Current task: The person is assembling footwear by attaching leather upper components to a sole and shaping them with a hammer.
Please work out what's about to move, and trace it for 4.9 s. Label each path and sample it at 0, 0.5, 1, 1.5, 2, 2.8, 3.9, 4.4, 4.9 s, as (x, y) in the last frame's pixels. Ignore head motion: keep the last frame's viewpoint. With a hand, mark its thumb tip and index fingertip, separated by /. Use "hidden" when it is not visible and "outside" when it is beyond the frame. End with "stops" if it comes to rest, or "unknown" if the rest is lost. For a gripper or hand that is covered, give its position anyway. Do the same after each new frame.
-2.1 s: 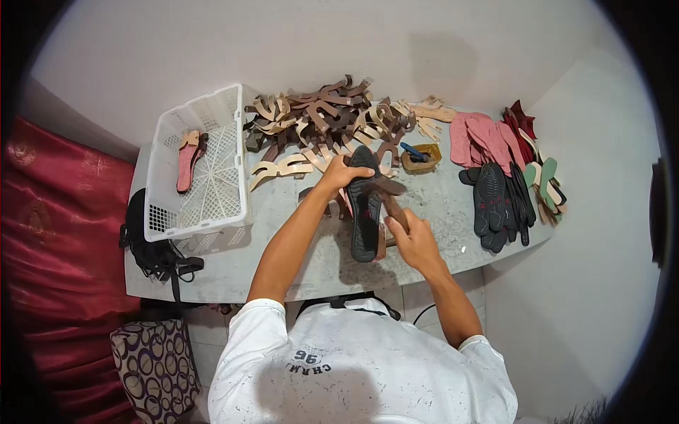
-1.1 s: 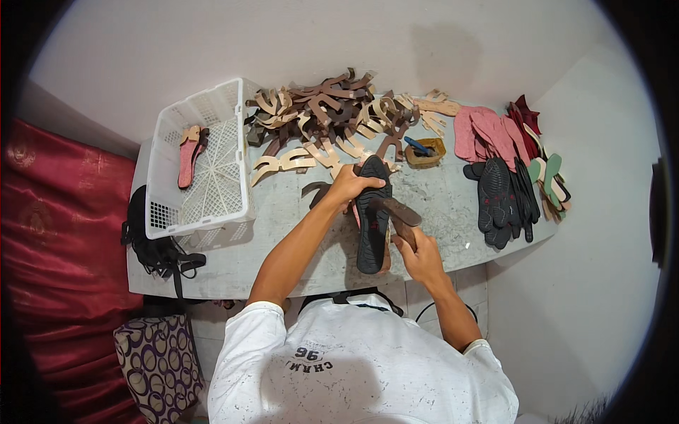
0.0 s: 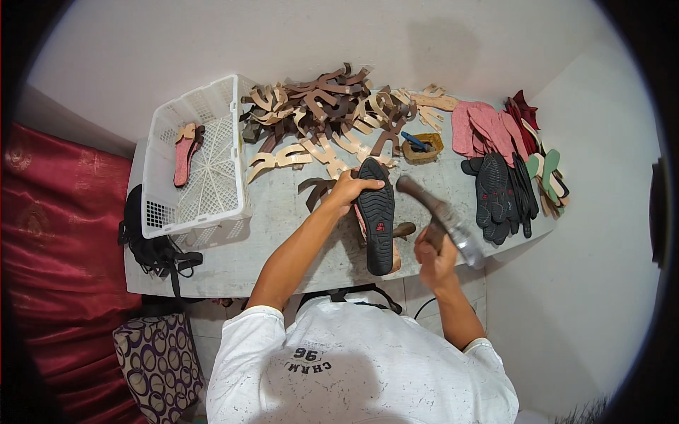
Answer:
hammer with wooden handle: (436, 226) (425, 229) (416, 232) (410, 235) (416, 231) (409, 232) stops
black-soled pink sandal with dark brown strap: (377, 216) (376, 217) (377, 217) (376, 218) (373, 227) (375, 234) stops
left hand: (381, 183)/(370, 173) (380, 185)/(376, 175) (382, 184)/(378, 177) (380, 185)/(376, 177) (381, 199)/(375, 187) (380, 204)/(367, 176) (376, 191)/(374, 189) stops
right hand: (426, 242)/(415, 236) (404, 241)/(406, 231) (401, 246)/(403, 242) (396, 245)/(401, 241) (411, 246)/(409, 256) (401, 248)/(401, 242) (402, 246)/(407, 239) (404, 240)/(409, 235) (398, 242)/(403, 238)

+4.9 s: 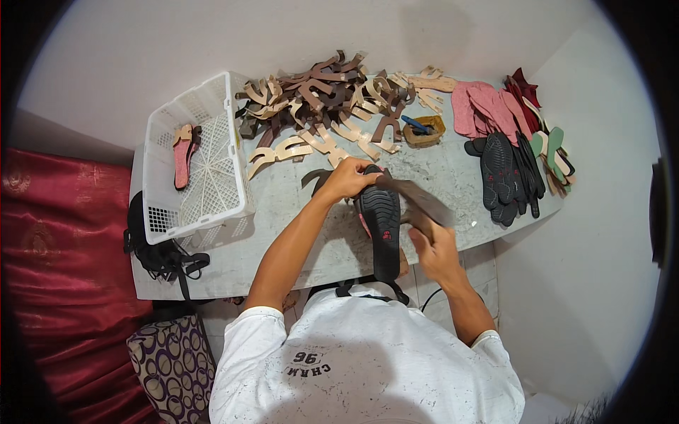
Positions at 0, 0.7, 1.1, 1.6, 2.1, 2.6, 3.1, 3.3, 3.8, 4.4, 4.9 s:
hammer with wooden handle: (420, 215) (414, 220) (445, 233) (451, 240) (448, 235) (439, 225) (437, 223) (399, 216) (442, 197) (438, 214) (438, 214)
left hand: (380, 178)/(379, 174) (384, 177)/(382, 178) (386, 179)/(383, 178) (387, 177)/(384, 178) (388, 178)/(387, 175) (384, 178)/(383, 181) (386, 179)/(386, 180) (381, 180)/(380, 181) (382, 177)/(381, 181) (383, 179)/(381, 183) (380, 172)/(369, 156)
right hand: (409, 230)/(414, 225) (406, 229)/(415, 228) (423, 243)/(425, 232) (422, 249)/(427, 241) (423, 247)/(426, 242) (420, 235)/(419, 231) (417, 241)/(417, 223) (406, 226)/(413, 231) (442, 210)/(451, 209) (404, 180)/(405, 170) (383, 184)/(371, 170)

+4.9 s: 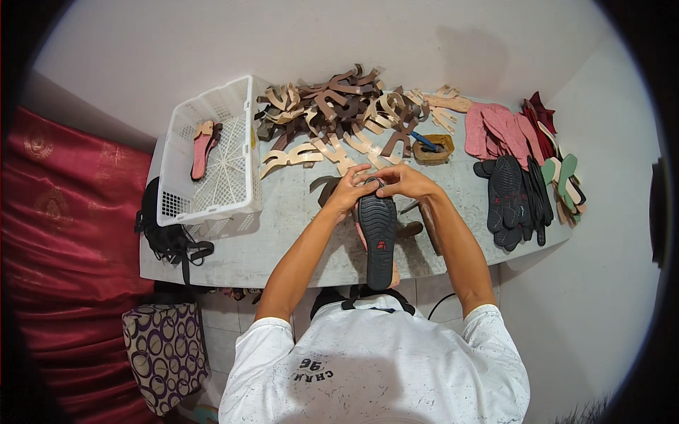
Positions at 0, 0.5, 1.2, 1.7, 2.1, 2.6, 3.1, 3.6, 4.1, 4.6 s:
black-soled pink sandal with dark brown strap: (378, 233) (379, 232) (381, 222) (377, 202) (371, 194) (374, 194) (374, 203) (353, 204) (320, 194) (291, 187)
left hand: (377, 183)/(370, 168) (358, 264)/(358, 256) (383, 275)/(387, 275) (365, 254)/(370, 243) (348, 236)/(348, 222) (340, 233)/(338, 209) (349, 240)/(337, 211) (332, 240)/(315, 216) (306, 231)/(289, 212) (280, 225)/(264, 209)
right hand: (379, 195)/(370, 181) (380, 195)/(369, 184) (397, 187)/(391, 173) (405, 171)/(402, 154) (404, 163)/(400, 154) (412, 157)/(408, 158) (416, 169)/(412, 158) (390, 168)/(386, 159) (350, 149)/(347, 144) (315, 134)/(317, 133)

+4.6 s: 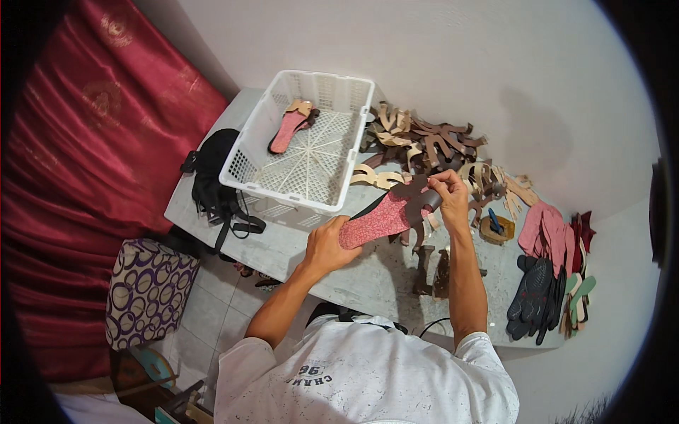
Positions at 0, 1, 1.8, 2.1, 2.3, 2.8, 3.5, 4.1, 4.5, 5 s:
black-soled pink sandal with dark brown strap: (387, 215) (306, 137) (295, 125) (292, 126) (297, 128) (298, 130) (290, 124) stops
left hand: (359, 244)/(350, 222) (285, 165)/(273, 147) (281, 151)/(280, 144) (280, 153)/(279, 145) (282, 153)/(282, 146) (283, 159)/(285, 154) (287, 160)/(283, 145) (448, 186)/(453, 178) (513, 226)/(513, 224) (539, 250)/(539, 247)
right hand: (431, 179)/(432, 179) (341, 103)/(335, 96) (308, 87)/(303, 96) (304, 91)/(304, 102) (308, 96)/(308, 106) (312, 101)/(309, 109) (377, 116)/(374, 120) (500, 262)/(496, 257) (533, 281)/(529, 281) (552, 263)/(555, 261)

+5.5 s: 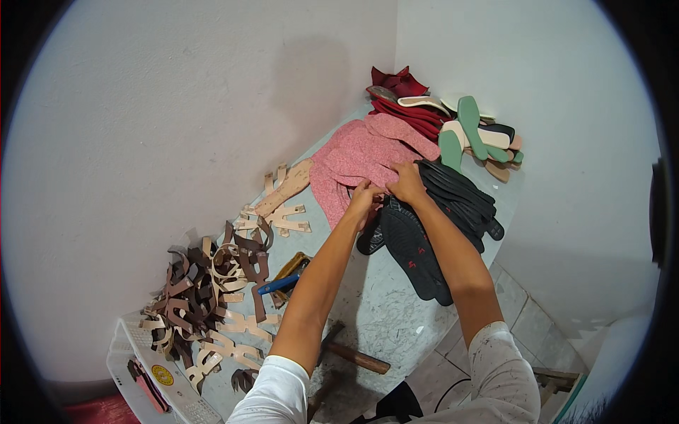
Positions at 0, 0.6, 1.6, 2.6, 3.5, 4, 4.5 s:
pink speckled insole: (363, 167) (345, 184) (209, 397) (168, 388) (166, 380) (186, 384) (219, 401)
tan textured H-shaped strap: hidden hidden (152, 379) (161, 345) (143, 345) (151, 415) outside
left hand: (382, 188)/(374, 180) (350, 198)/(352, 198) (203, 398)/(197, 382) (160, 381)/(163, 371) (157, 376)/(159, 365) (183, 385)/(185, 367) (197, 394)/(219, 382)
right hand: (389, 184)/(392, 165) (361, 225)/(355, 199) (229, 416)/(206, 387) (181, 326)/(176, 323) (145, 319)/(146, 313) (134, 379)/(122, 352) (172, 385)/(145, 368)

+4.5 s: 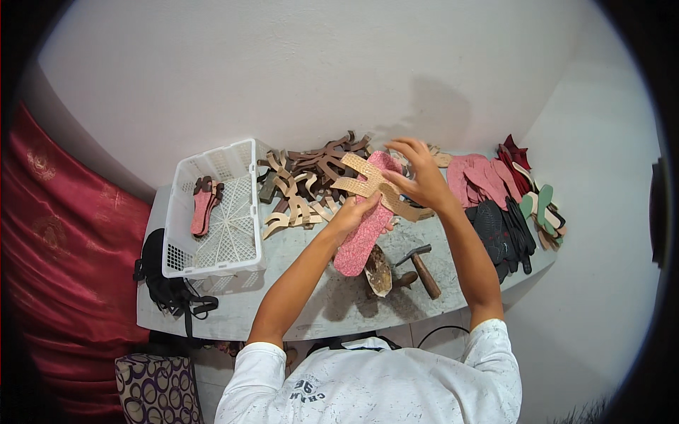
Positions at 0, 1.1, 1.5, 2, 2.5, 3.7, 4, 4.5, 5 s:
pink speckled insole: (367, 216) (375, 240) (390, 243) (384, 266) (382, 273) (368, 259) (366, 257) (364, 254) (355, 263)
tan textured H-shaped strap: (377, 188) (394, 209) (401, 216) (392, 236) (389, 243) (364, 232) (364, 228) (366, 229) (371, 239)
left hand: (378, 192)/(388, 200) (388, 217)/(396, 227) (373, 227)/(365, 229) (378, 236)/(376, 216) (373, 240)/(378, 227) (348, 233)/(353, 225) (348, 227)/(352, 219) (346, 228)/(351, 217) (353, 229)/(360, 220)
right hand: (390, 168)/(391, 145) (412, 206)/(415, 195) (412, 222)/(411, 208) (399, 241)/(396, 225) (396, 244)/(395, 225) (372, 230)/(382, 212) (373, 228)/(371, 215) (386, 216)/(377, 217) (386, 222)/(377, 227)

